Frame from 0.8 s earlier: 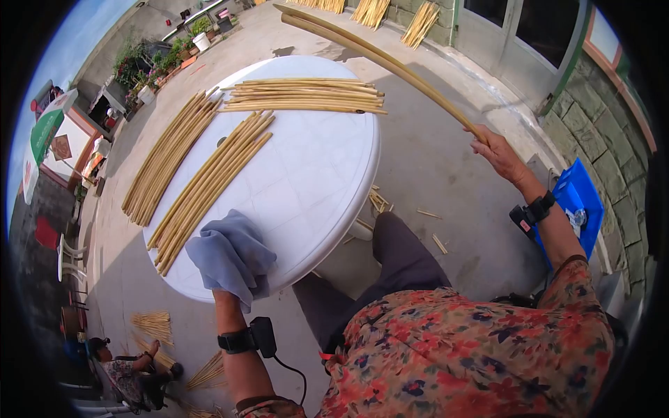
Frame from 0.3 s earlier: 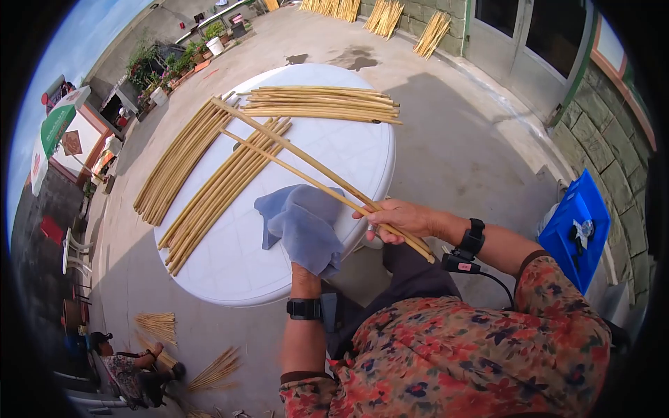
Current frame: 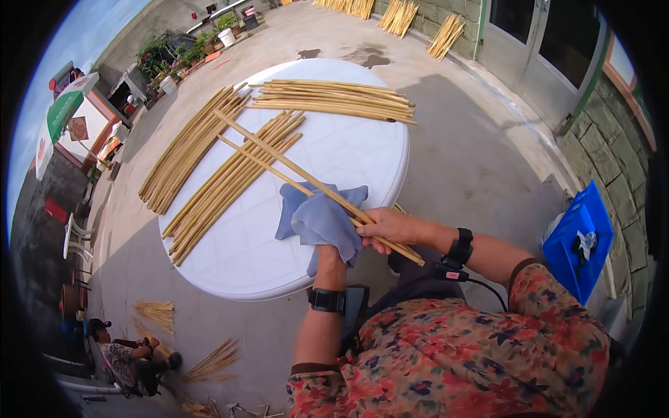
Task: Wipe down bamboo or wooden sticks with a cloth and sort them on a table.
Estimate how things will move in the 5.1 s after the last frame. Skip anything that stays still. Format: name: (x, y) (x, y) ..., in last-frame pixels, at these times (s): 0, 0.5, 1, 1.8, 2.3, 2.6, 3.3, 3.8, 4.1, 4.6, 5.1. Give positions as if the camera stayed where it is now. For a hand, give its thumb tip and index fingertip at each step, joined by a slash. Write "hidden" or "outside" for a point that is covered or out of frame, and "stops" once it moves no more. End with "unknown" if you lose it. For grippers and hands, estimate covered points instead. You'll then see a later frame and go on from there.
blue cloth: (322, 219) (288, 219) (279, 223) (304, 224) (305, 222) (280, 226) (284, 227) (287, 228) (285, 226) stops
pair of bamboo sticks: (317, 188) (329, 234) (429, 171) (286, 180) (278, 192) (320, 231) (341, 194) (303, 228) (283, 222) (280, 218) (288, 225)
left hand: (328, 203)/(345, 204) (303, 211)/(308, 201) (289, 223)/(287, 214) (311, 226)/(317, 219) (309, 207)/(319, 203) (281, 224)/(289, 218) (279, 231)/(287, 226) (287, 234)/(294, 228) (287, 231)/(293, 222) (286, 232)/(293, 223) (281, 226)/(287, 218)
right hand: (360, 229)/(358, 232) (413, 261)/(408, 252) (481, 249)/(474, 241) (354, 230)/(355, 220) (350, 238)/(349, 229) (416, 261)/(410, 251) (426, 238)/(424, 256) (343, 238)/(346, 266) (360, 266)/(355, 248) (360, 253)/(354, 256) (378, 257)/(373, 247)

